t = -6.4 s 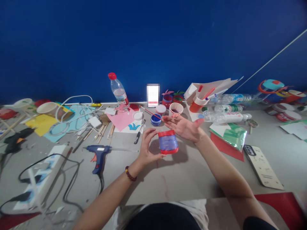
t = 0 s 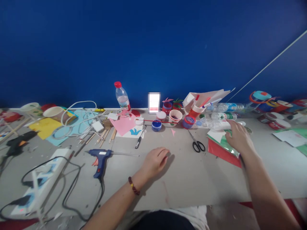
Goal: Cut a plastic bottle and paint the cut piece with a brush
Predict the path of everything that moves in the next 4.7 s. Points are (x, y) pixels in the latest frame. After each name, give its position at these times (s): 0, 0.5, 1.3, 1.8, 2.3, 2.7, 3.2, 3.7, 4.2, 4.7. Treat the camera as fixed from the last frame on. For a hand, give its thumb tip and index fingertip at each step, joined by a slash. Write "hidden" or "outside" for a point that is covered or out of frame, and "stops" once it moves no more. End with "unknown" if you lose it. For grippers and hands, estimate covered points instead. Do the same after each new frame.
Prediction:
clear bottle with white label and red characters: (224, 125) (224, 126) (176, 139) (161, 130) (176, 140) (170, 140) (165, 140) (163, 138) (159, 135) (152, 127)
white bottle cap: (244, 124) (245, 126) (196, 112) (163, 99) (180, 117) (193, 130) (191, 131) (190, 128) (193, 124) (169, 144)
left hand: (165, 156)/(170, 153) (164, 157)/(168, 152) (152, 142)/(163, 148) (154, 149)/(162, 142) (164, 155)/(164, 144) (153, 142)/(151, 140) (144, 136)/(150, 144) (139, 137)/(142, 141) (138, 133)/(143, 140) (135, 132)/(143, 134)
right hand: (224, 130)/(221, 118) (222, 128)/(218, 121) (175, 153)/(164, 155) (177, 145)/(172, 134) unknown

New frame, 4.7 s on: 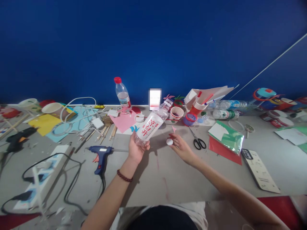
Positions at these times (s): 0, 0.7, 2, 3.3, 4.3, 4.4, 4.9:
clear bottle with white label and red characters: (153, 124) (168, 130) (204, 124) (205, 98) (206, 102) (206, 103) (208, 105)
left hand: (136, 129)/(144, 131) (156, 141)/(157, 138) (167, 152)/(164, 140) (166, 151)/(163, 139) (161, 149)/(161, 138) (160, 148)/(161, 139) (161, 147)/(164, 144)
right hand: (171, 144)/(170, 135) (175, 139)/(173, 141) (191, 127)/(199, 114) (193, 102)/(198, 99) unknown

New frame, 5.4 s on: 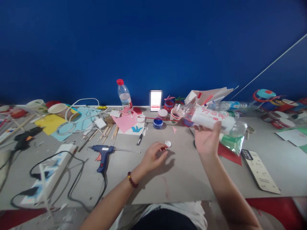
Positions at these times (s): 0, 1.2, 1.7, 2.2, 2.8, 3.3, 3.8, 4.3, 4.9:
clear bottle with white label and red characters: (211, 119) (153, 138) (155, 139) (156, 139) (154, 137) (154, 136) (155, 139) (153, 138) (152, 136)
left hand: (167, 151)/(170, 148) (146, 134)/(153, 132) (146, 134)/(157, 135) (161, 146)/(153, 134) (154, 141)/(153, 133) (154, 142)/(150, 131) (159, 144)/(152, 133) (159, 143)/(151, 134) (159, 143)/(149, 131)
right hand: (219, 120)/(210, 113) (158, 175)/(158, 179) (157, 148)/(162, 131) (164, 146)/(163, 133) (157, 151)/(161, 134) (161, 149)/(162, 136) (165, 145)/(161, 138) stops

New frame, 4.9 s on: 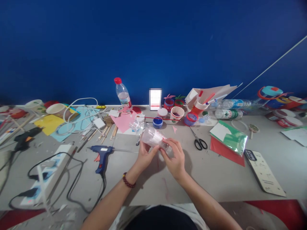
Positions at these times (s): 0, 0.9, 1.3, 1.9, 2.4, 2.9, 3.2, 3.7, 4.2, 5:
clear bottle with white label and red characters: (151, 137) (151, 136) (150, 135) (151, 136) (149, 133) (143, 137) (145, 139) (145, 139) (143, 142) (143, 143)
left hand: (158, 145)/(149, 132) (159, 147)/(148, 134) (157, 144)/(149, 132) (147, 137)/(153, 130) (156, 145)/(151, 133) (157, 145)/(152, 135) (159, 147)/(155, 139) (159, 147)/(155, 139) (160, 148)/(155, 141) (161, 149)/(155, 141)
right hand: (163, 147)/(162, 141) (165, 147)/(164, 144) (163, 148)/(164, 148) (160, 152)/(161, 140) (161, 152)/(162, 142) (165, 149)/(163, 146) (166, 148)/(166, 144) (166, 148)/(165, 145) (167, 148)/(165, 146) (168, 147)/(166, 148)

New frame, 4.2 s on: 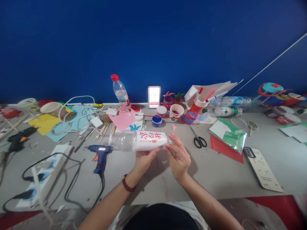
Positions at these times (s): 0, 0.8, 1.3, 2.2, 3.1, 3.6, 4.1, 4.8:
clear bottle with white label and red characters: (141, 141) (141, 142) (140, 146) (142, 143) (140, 150) (140, 143) (146, 151) (147, 151)
left hand: (159, 147)/(154, 140) (160, 148)/(154, 140) (159, 149)/(155, 144) (161, 148)/(156, 141) (159, 150)/(153, 142) (159, 146)/(154, 140) (164, 156)/(152, 134) (163, 155)/(154, 137)
right hand: (166, 148)/(164, 146) (167, 146)/(165, 147) (166, 147)/(165, 147) (170, 143)/(167, 145) (168, 144)/(166, 146) (165, 147)/(168, 144) (174, 142)/(172, 144) (178, 145)/(174, 148)

